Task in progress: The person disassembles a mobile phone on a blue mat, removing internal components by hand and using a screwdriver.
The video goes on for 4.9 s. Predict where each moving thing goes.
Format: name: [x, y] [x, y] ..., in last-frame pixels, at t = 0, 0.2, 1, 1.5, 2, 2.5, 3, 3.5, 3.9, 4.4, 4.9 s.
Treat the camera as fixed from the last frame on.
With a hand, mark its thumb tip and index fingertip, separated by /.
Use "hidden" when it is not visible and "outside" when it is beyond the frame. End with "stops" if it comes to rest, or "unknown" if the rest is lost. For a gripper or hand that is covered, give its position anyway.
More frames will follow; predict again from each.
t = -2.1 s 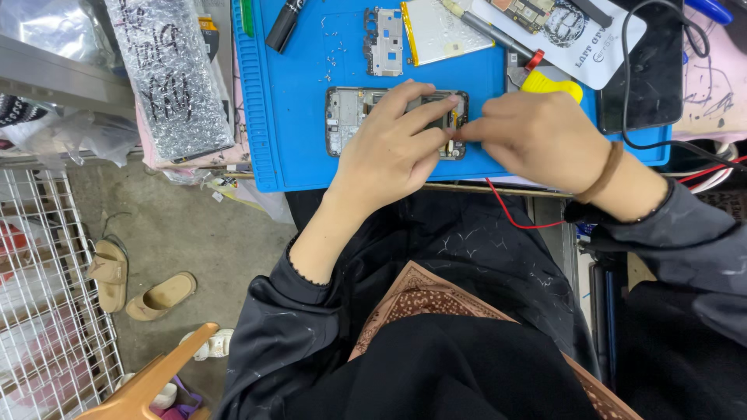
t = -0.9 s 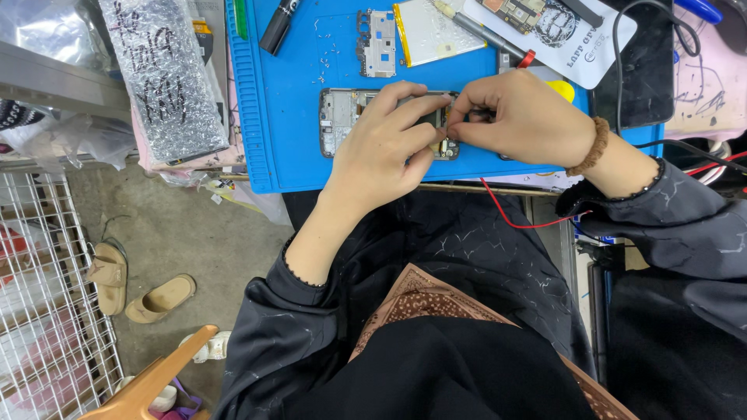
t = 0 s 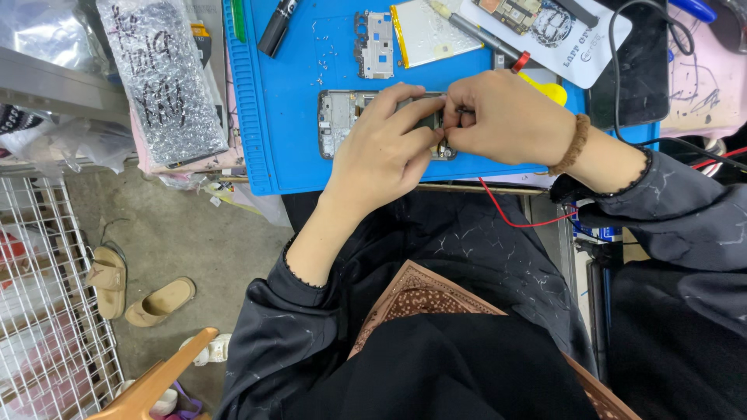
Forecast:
small black plastic speaker cover: hidden hidden hidden hidden hidden hidden hidden hidden hidden [494, 164] [530, 97]
left hand: [432, 145]/[432, 137] [433, 146]/[429, 140] [435, 157]/[432, 149] [419, 164]/[436, 143] [410, 156]/[435, 134] [416, 161]/[439, 136] [422, 168]/[430, 138] [410, 158]/[439, 137] [418, 160]/[440, 136] [415, 172]/[438, 139] [428, 165]/[438, 133]
right hand: [450, 138]/[456, 132] [451, 136]/[458, 136] [472, 144]/[477, 138] [480, 160]/[482, 154] [472, 167]/[456, 151] [471, 168]/[455, 152] [469, 166]/[457, 154] [471, 169]/[457, 153] [469, 169]/[455, 153] [477, 169]/[468, 131] [523, 87]/[522, 76]

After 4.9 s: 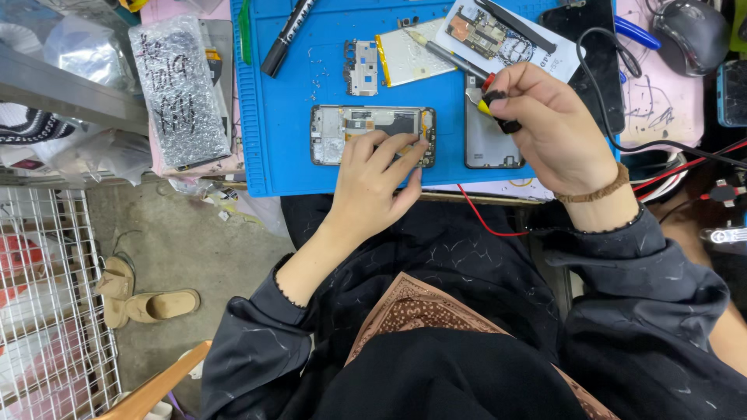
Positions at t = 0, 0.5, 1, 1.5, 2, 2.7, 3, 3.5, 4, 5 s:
small black plastic speaker cover: [503, 112] [473, 113] [461, 144] [451, 151] [472, 144] [468, 157] [467, 160] hidden hidden hidden
left hand: [416, 173]/[424, 143] [406, 168]/[410, 147] [414, 169]/[416, 129] [412, 171]/[415, 126] [414, 168]/[422, 116] [404, 156]/[426, 132] [405, 160]/[421, 144] stops
right hand: [497, 103]/[495, 94] [477, 99]/[474, 85] [445, 156]/[437, 137] [438, 153]/[429, 144] [452, 149]/[441, 139] [451, 156]/[436, 145] [452, 156]/[436, 147] [460, 164]/[432, 148] [455, 166]/[429, 149] [462, 152]/[430, 145]

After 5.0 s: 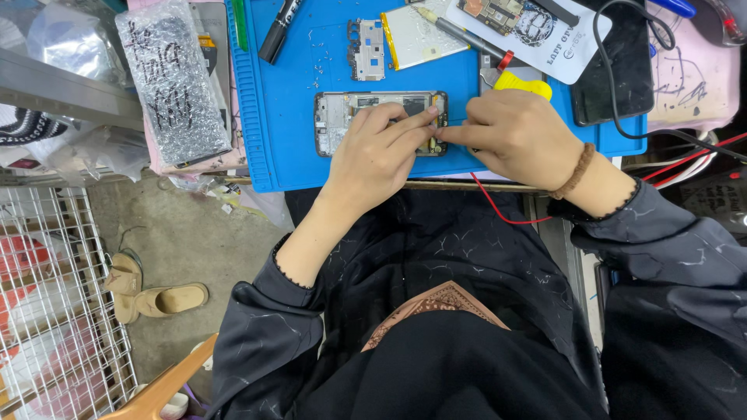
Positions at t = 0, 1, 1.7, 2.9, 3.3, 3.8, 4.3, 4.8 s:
small black plastic speaker cover: hidden hidden [493, 98] [435, 121] stops
left hand: [413, 145]/[426, 133] [407, 147]/[426, 128] [417, 158]/[433, 138] [418, 158]/[419, 138] [420, 157]/[423, 137] [438, 165]/[424, 136] [432, 154]/[423, 135] [438, 162]/[427, 138]
right hand: [472, 138]/[438, 131] [457, 145]/[438, 138] [493, 104]/[483, 89] [447, 161]/[434, 141] [441, 159]/[440, 142] [441, 141]/[438, 111] [437, 139]/[429, 85] [441, 139]/[432, 103]

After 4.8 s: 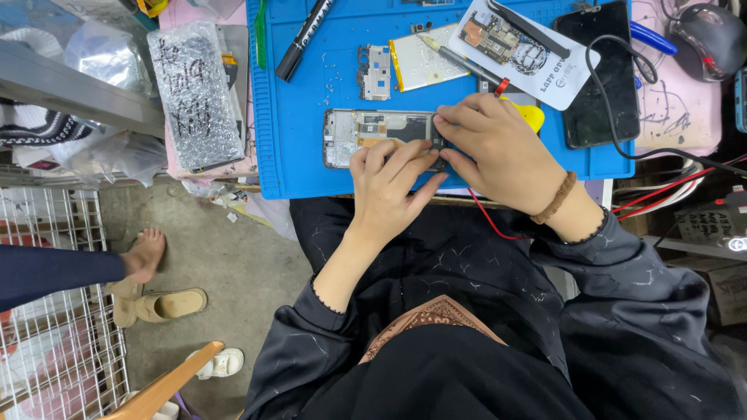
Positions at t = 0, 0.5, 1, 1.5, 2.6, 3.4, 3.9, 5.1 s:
opened phone frame with screen: [386, 140] [386, 140] [386, 140] [386, 140] [382, 141] [370, 146] [401, 142] [453, 174]
small black plastic speaker cover: [439, 140] [433, 142] [431, 141] [441, 138] [470, 91] [463, 94] stops
left hand: [443, 178]/[433, 155] [442, 175]/[429, 154] [439, 172]/[430, 152] [449, 174]/[428, 133] [426, 178]/[424, 161] [397, 192]/[399, 183] [420, 217]/[385, 156] [408, 245]/[410, 221]
right hand: [446, 156]/[438, 123] [446, 131]/[434, 123] [475, 133]/[434, 119] [457, 133]/[439, 116] [483, 106]/[483, 85] [439, 139]/[430, 115] [485, 191]/[500, 166] [500, 231]/[501, 182]

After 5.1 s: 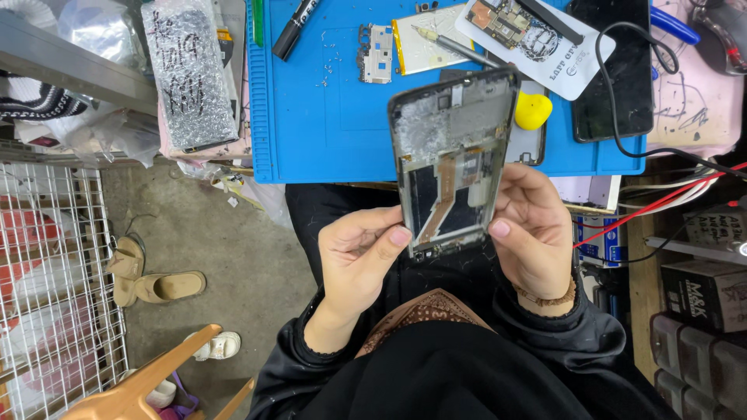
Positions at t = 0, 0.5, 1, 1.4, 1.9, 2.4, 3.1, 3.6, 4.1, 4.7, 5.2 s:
opened phone frame with screen: [451, 163] [445, 189] [444, 208] [441, 208] [445, 203] [468, 219] [472, 214] [473, 220] [466, 222] [459, 223] [491, 187]
left hand: [400, 235]/[403, 211] [397, 235]/[406, 226] [407, 242]/[413, 233] [405, 241]/[403, 238] [419, 229]/[402, 220] [421, 220]/[410, 220] [428, 221]/[447, 194] [430, 222]/[447, 200] [447, 221]/[447, 210] [446, 216]/[441, 214] [463, 242]/[454, 194]
right hand: [497, 225]/[501, 174] [476, 225]/[489, 182] [480, 237]/[489, 203] [476, 241]/[485, 204] [480, 240]/[495, 205] [472, 245]/[472, 210] [478, 242]/[470, 208] [490, 235]/[476, 204] [484, 237]/[471, 207] [482, 233]/[465, 207] [524, 212]/[489, 175]

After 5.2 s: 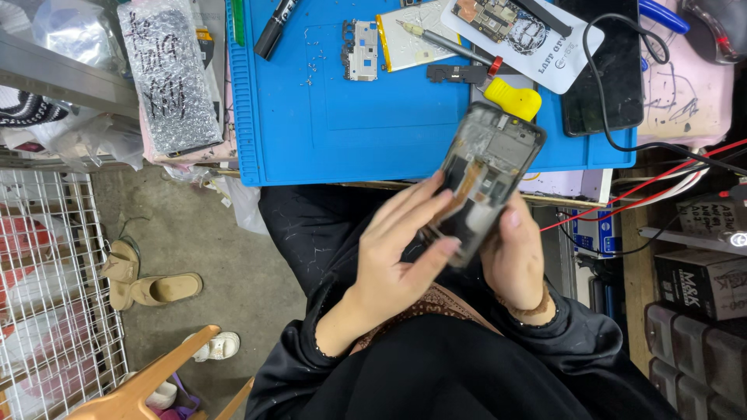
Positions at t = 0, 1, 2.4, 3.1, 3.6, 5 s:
opened phone frame with screen: [481, 184] [414, 188] [412, 201] [420, 206] stops
left hand: [454, 241]/[444, 193] [390, 223]/[413, 188] [374, 198]/[439, 171] [373, 203]/[434, 187] [379, 208]/[429, 192] [380, 204]/[419, 177]
right hand: [515, 209]/[480, 172] [458, 228]/[452, 184] [441, 245]/[458, 189] [450, 208]/[431, 191] [436, 203]/[440, 189] [420, 197]/[412, 203]

